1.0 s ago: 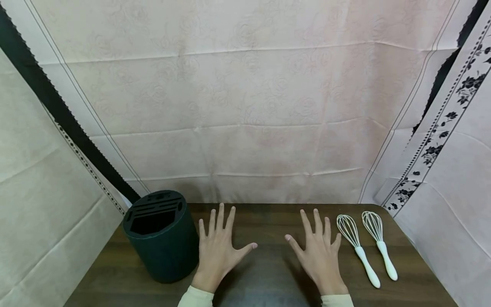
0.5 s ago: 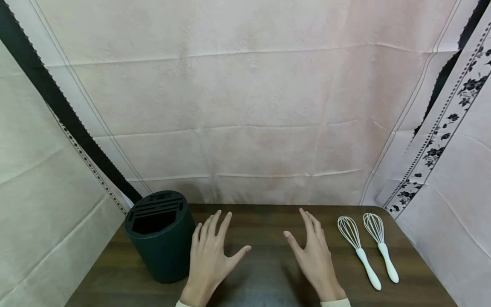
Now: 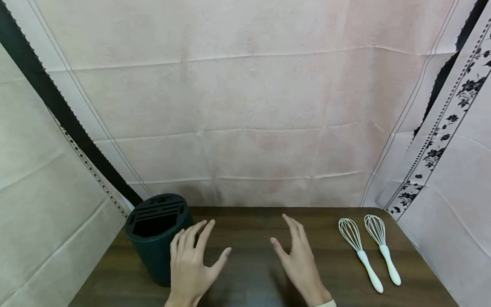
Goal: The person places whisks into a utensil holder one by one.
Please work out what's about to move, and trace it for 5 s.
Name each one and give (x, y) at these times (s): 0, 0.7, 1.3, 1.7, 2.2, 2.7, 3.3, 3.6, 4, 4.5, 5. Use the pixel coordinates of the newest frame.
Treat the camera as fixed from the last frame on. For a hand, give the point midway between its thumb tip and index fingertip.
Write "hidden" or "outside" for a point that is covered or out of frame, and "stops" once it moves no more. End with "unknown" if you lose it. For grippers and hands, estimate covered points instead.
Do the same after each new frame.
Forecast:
dark green cylindrical utensil holder: (160, 240) (160, 240) (160, 240) (160, 240) (166, 240) (166, 241) (177, 240) (184, 238) (195, 236) (203, 235) (212, 234)
left hand: (220, 234) (182, 231) (149, 219) (143, 216) (141, 218) (144, 218) (154, 218) (162, 217) (175, 216) (186, 214) (193, 213)
right hand: (276, 226) (224, 232) (198, 227) (190, 221) (182, 218) (177, 218) (186, 217) (194, 215) (206, 214) (215, 213) (224, 212)

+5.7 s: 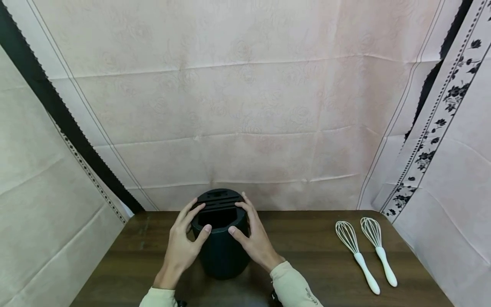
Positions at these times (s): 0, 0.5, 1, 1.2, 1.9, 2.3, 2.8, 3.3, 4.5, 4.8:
dark green cylindrical utensil holder: (222, 234) (234, 232) (248, 228) (252, 227) (266, 221) (267, 217) stops
left hand: (206, 214) (219, 212) (236, 207) (240, 206) (256, 202) (259, 198) stops
right hand: (231, 214) (242, 211) (258, 207) (261, 206) (277, 203) (279, 198) (280, 197) (280, 196) (323, 214) (342, 228)

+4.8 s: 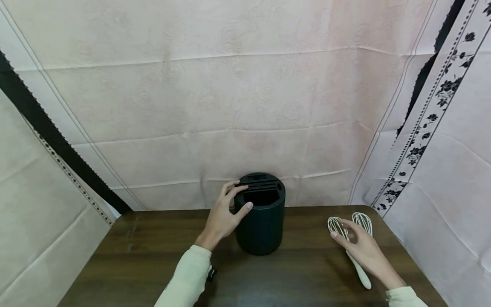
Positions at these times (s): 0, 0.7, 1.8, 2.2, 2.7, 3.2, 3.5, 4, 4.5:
white whisk: (348, 248) (348, 248) (338, 245) (334, 241) (327, 232) (322, 225) (318, 221) (311, 214) (302, 199)
right hand: (334, 225) (348, 240) (336, 245) (330, 240) (323, 230) (319, 221) (315, 216) (309, 210) (301, 195)

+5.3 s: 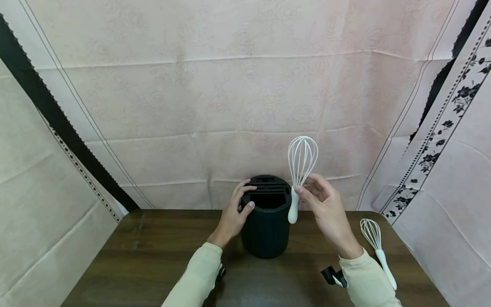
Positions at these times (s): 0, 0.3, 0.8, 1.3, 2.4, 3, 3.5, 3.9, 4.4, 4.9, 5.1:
white whisk: (296, 185) (291, 178) (288, 169) (276, 167) (265, 183) (261, 192) (261, 194) (260, 201) stops
right hand: (295, 184) (290, 177) (286, 166) (275, 163) (265, 176) (257, 179) (257, 181) (255, 191) (259, 190) (292, 191) (317, 197)

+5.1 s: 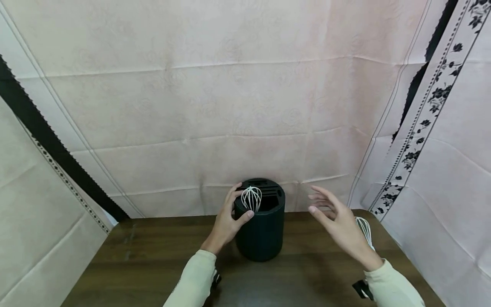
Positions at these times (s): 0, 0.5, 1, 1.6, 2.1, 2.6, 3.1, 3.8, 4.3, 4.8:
white whisk: (370, 243) (370, 243) (370, 243) (370, 243) (372, 247) (373, 246) (367, 240) (361, 235) (348, 228) (336, 217)
right hand: (309, 197) (369, 222) (373, 231) (373, 234) (368, 242) (368, 246) (362, 237) (355, 232) (340, 225) (327, 211)

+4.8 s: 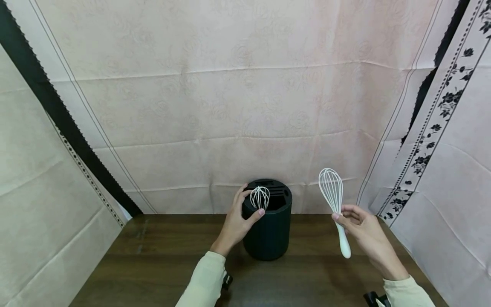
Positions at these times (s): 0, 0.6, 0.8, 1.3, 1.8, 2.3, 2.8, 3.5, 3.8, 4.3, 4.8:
white whisk: (338, 214) (323, 201) (320, 200) (308, 186) (298, 177) (290, 172) (282, 179) (280, 193) (280, 196) (277, 200) hidden
right hand: (333, 212) (318, 198) (315, 196) (303, 185) (294, 176) (286, 170) (277, 175) (280, 181) (281, 180) (278, 186) unknown

